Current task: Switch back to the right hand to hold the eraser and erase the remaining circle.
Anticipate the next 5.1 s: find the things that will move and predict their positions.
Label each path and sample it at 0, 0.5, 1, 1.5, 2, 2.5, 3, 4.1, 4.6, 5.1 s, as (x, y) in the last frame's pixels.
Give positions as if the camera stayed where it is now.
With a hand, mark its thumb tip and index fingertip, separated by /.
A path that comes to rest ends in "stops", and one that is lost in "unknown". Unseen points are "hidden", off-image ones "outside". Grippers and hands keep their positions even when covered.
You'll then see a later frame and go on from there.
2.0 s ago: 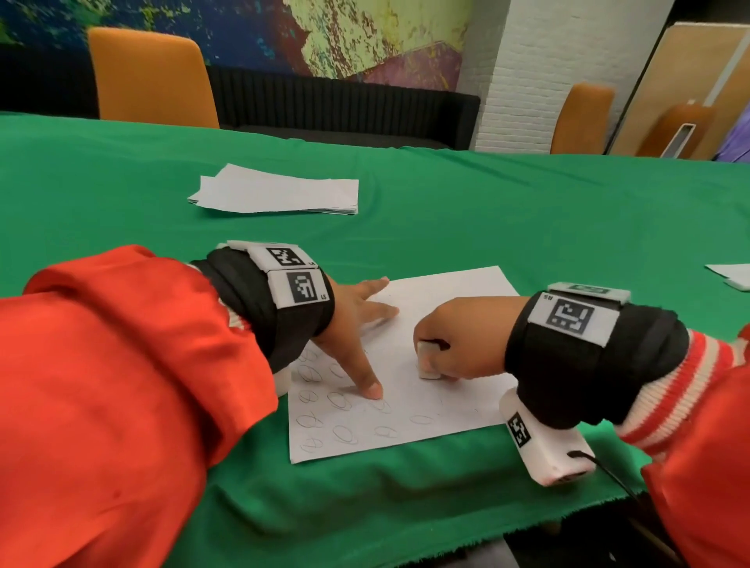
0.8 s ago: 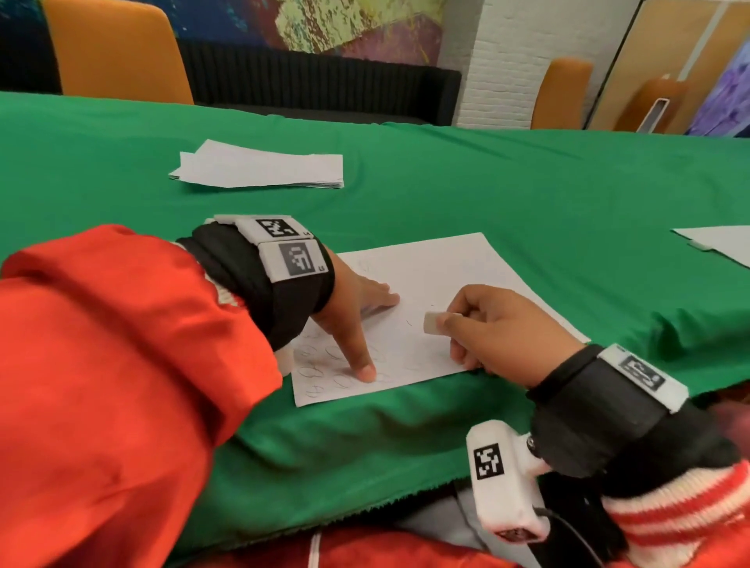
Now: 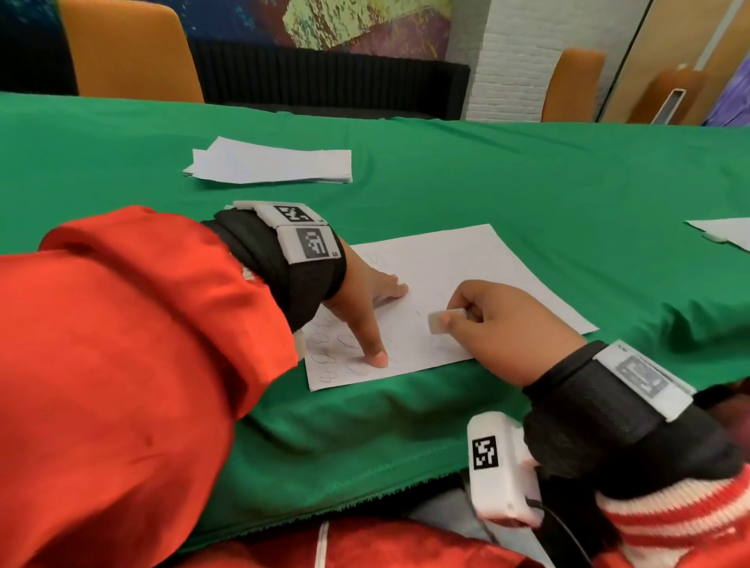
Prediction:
small white eraser: (443, 321) (431, 342) (423, 345) (428, 342) (436, 339) (441, 336) (434, 330) (415, 331) (423, 332) (427, 343)
right hand: (440, 312)/(450, 326) (426, 329)/(432, 340) (418, 332)/(428, 344) (424, 331)/(433, 344) (431, 327)/(440, 342) (437, 325)/(447, 340) (427, 326)/(437, 336) (405, 327)/(427, 336) (412, 327)/(431, 335) (418, 340)/(435, 346)

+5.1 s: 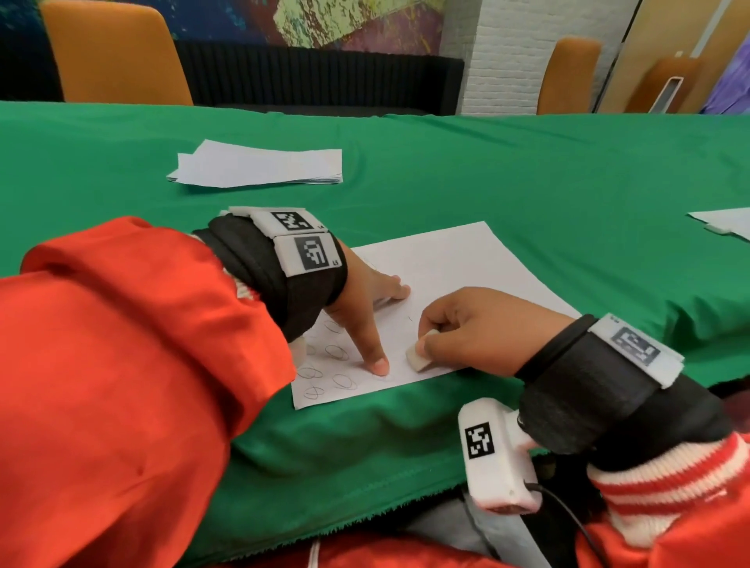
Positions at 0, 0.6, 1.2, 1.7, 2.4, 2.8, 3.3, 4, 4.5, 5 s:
small white eraser: (418, 354) (425, 343) (392, 352) (376, 356) (382, 368) (379, 358) (384, 365) (389, 363) stops
left hand: (384, 368)/(407, 280) (356, 367)/(377, 290) (353, 371)/(375, 289) stops
right hand: (409, 351)/(427, 356) (414, 341)/(433, 347) (394, 338)/(402, 345) (374, 340)/(381, 344) (376, 346)/(385, 351) (376, 341)/(382, 348) (379, 346)/(388, 351) (384, 346)/(394, 349) (388, 346)/(398, 351) (389, 345)/(394, 346)

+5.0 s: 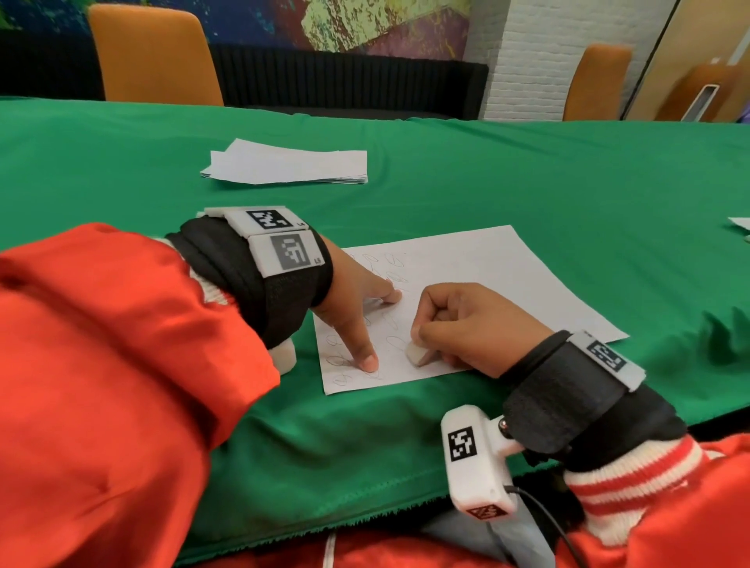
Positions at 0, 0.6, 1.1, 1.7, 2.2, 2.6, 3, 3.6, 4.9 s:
small white eraser: (418, 353) (414, 352) (424, 360) (430, 371) (434, 313) (413, 354) (425, 346) (419, 351) (420, 340)
right hand: (415, 339)/(420, 340) (407, 338)/(414, 338) (415, 344)/(421, 344) (423, 354)/(427, 356) (430, 301)/(442, 309) (411, 340)/(418, 342) (421, 332)/(426, 335) (416, 335)/(423, 339) (412, 320)/(421, 328)

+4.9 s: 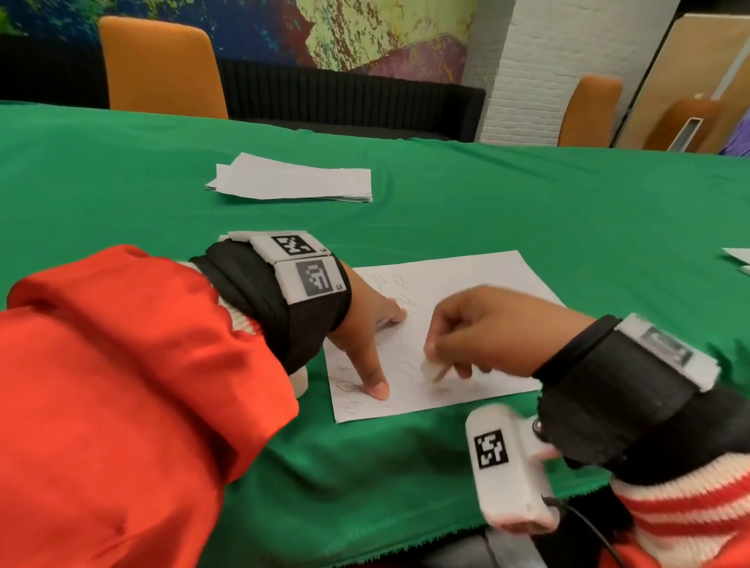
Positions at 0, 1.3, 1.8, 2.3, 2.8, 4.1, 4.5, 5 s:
small white eraser: (434, 368) (400, 363) (400, 345) (409, 360) (416, 356) (413, 348) (423, 372) (419, 343)
left hand: (388, 387)/(403, 305) (382, 383)/(387, 317) (381, 377)/(391, 310) (379, 381)/(382, 312) (380, 379)/(384, 309) stops
right hand: (425, 346)/(436, 356) (389, 342)/(389, 358) (389, 326)/(383, 334) (398, 355)/(398, 355) (405, 351)/(409, 352) (401, 349)/(402, 349) (409, 368)/(410, 369) (410, 341)/(414, 342)

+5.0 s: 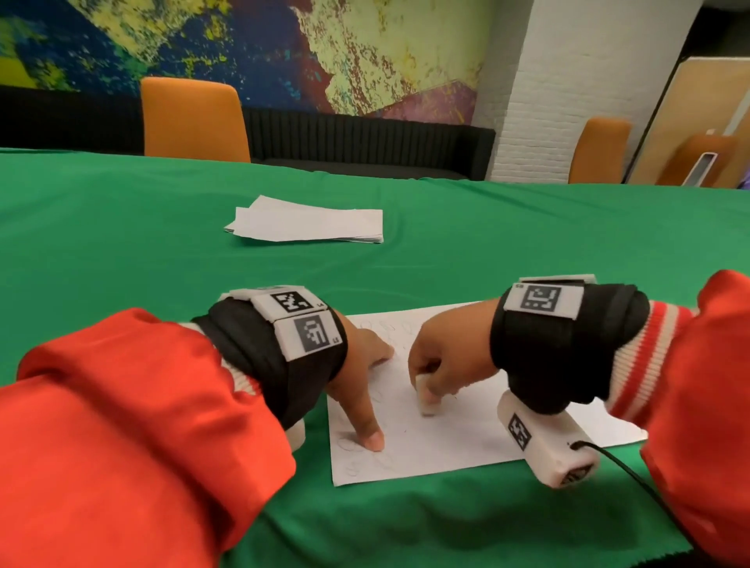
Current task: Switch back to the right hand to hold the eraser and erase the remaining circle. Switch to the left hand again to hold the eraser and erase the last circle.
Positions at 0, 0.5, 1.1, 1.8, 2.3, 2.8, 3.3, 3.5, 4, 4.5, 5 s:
small white eraser: (425, 396) (404, 396) (395, 377) (405, 367) (412, 395) (412, 382) (418, 336) (429, 330) (397, 318) (400, 356) (374, 358)
left hand: (382, 440)/(388, 354) (382, 441)/(387, 358) (383, 438)/(385, 369) (382, 439)/(382, 355) (380, 439)/(383, 348) (379, 440)/(384, 343) (382, 434)/(384, 344) (390, 400)/(399, 322) (411, 332)/(424, 306) (411, 359)/(412, 350) (387, 357)/(394, 351)
right hand: (416, 394)/(421, 394) (397, 383)/(392, 386) (388, 372)/(390, 380) (403, 358)/(402, 367) (406, 387)/(403, 392) (405, 376)/(403, 379) (416, 336)/(408, 332) (434, 327)/(425, 330) (425, 333)/(439, 319) (453, 376)/(449, 300) (476, 333)/(485, 287)

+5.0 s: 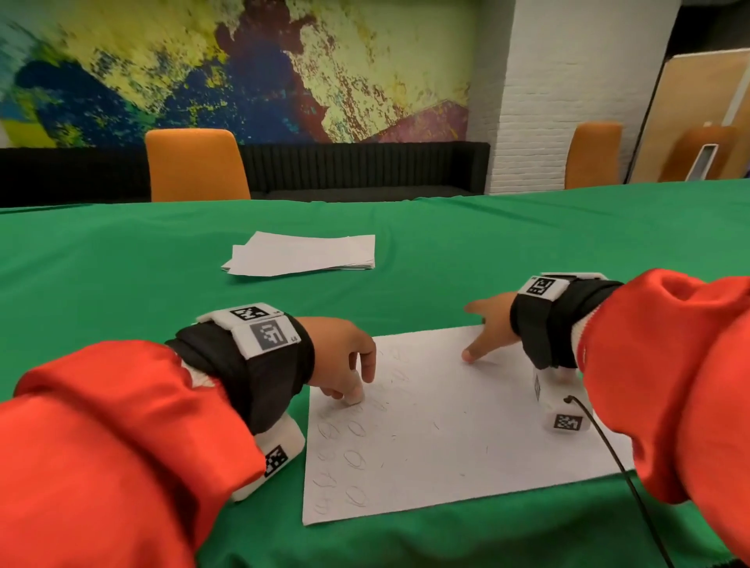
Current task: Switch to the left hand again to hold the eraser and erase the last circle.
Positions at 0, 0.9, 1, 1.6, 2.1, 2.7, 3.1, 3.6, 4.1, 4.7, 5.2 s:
small white eraser: (353, 389) (322, 389) (313, 394) (327, 402) (363, 390) (356, 397) (364, 399) (374, 400) (365, 380) (371, 390) (364, 373)
white paper sheet with pencil circles: (463, 410) (417, 444) (419, 426) (394, 441) stops
left hand: (365, 387)/(373, 380) (333, 390)/(342, 379) (321, 392)/(331, 384) (328, 392)/(342, 388) (370, 381)/(369, 374) (367, 392)/(363, 387) (370, 393)/(365, 384) (379, 396)/(374, 388) (370, 373)/(369, 368) (375, 382)/(371, 374) (360, 368)/(364, 359)
right hand: (458, 354)/(467, 306) (422, 343)/(420, 328) (417, 336)/(421, 322) (363, 438)/(346, 356) (390, 426)/(379, 343) (391, 426)/(379, 343) (389, 428)/(376, 344) (388, 430)/(375, 346) (389, 426)/(378, 343) (388, 429)/(375, 348) (391, 427)/(378, 343)

